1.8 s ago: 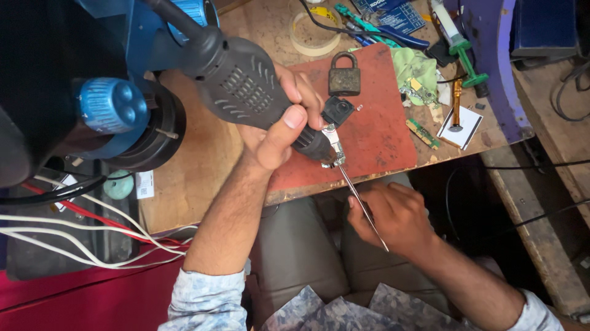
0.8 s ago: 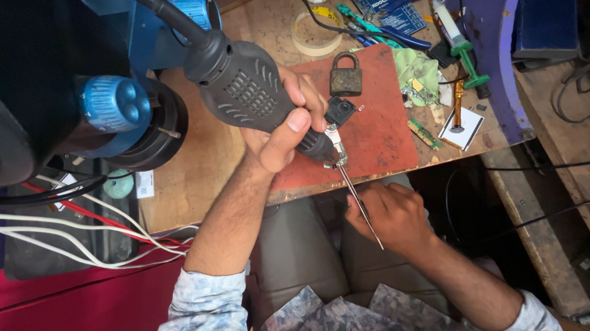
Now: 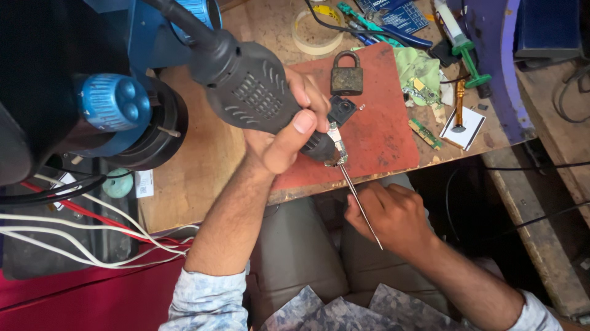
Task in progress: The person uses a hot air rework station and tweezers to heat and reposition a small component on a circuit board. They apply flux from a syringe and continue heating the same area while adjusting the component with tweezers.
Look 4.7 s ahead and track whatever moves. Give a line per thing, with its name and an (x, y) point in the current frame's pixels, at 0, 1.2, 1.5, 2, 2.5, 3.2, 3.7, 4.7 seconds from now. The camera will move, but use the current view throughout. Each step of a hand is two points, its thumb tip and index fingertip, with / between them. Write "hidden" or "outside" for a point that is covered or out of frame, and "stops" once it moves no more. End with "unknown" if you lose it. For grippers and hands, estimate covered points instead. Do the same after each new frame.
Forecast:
black hot air gun handpiece: (263, 96) (257, 98) (257, 98) (258, 101) (261, 102) (268, 103) stops
metal tweezers: (360, 206) (387, 185) (393, 180) (370, 206) stops
right hand: (351, 199)/(369, 205) (377, 182)/(388, 170) (390, 190)/(400, 175) (363, 208)/(375, 204) (361, 207)/(376, 206) stops

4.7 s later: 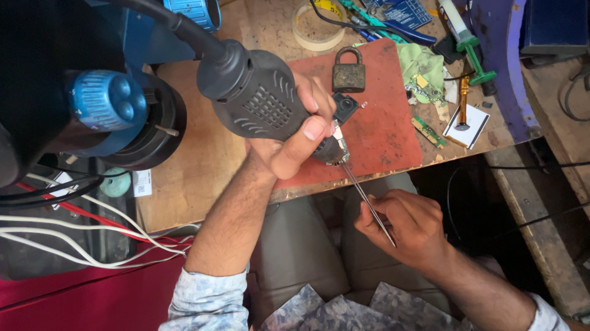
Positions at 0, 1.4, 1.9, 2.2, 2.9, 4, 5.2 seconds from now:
metal tweezers: (370, 204) (370, 204) (371, 207) (379, 195) (378, 197) (379, 205) (381, 201)
right hand: (361, 206)/(377, 206) (360, 205)/(376, 205) (364, 208)/(377, 206) (373, 198)/(390, 199) (371, 197)/(390, 200) (371, 204)/(389, 206) (374, 200)/(391, 202)

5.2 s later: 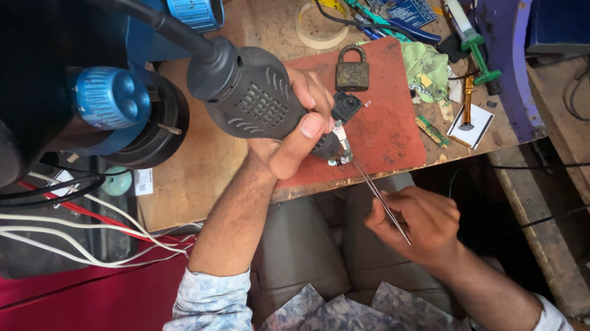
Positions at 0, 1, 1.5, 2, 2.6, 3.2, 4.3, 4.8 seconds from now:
black hot air gun handpiece: (265, 100) (242, 90) (243, 90) (244, 91) (246, 90) (247, 91) (249, 92) (257, 95)
metal tweezers: (382, 201) (380, 214) (379, 214) (382, 212) (380, 211) stops
left hand: (317, 118)/(306, 97) (297, 112)/(284, 91) (298, 113)/(285, 92) (299, 113)/(286, 91) (302, 113)/(287, 91) (302, 113)/(290, 92) (305, 113)/(291, 93) (313, 115)/(300, 95)
right hand: (374, 200)/(392, 202) (376, 214)/(390, 214) (375, 211)/(389, 213) (375, 209)/(391, 210) (375, 209)/(392, 213) (371, 203)/(389, 209) stops

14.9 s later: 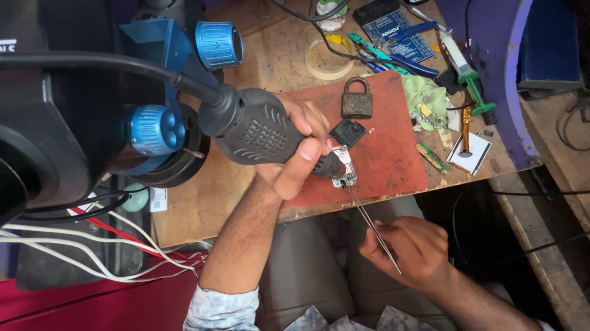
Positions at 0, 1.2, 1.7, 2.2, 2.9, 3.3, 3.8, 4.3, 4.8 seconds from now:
black hot air gun handpiece: (266, 132) (267, 133) (268, 132) (267, 132) (269, 133) (269, 133) (275, 134) (280, 134) (287, 134)
left hand: (315, 142)/(302, 125) (316, 142)/(303, 126) (318, 142)/(304, 126) (317, 143)/(304, 126) (318, 143)/(305, 127) (318, 143)/(305, 127) (322, 146)/(311, 129) (330, 145)/(318, 129) (334, 148)/(322, 133)

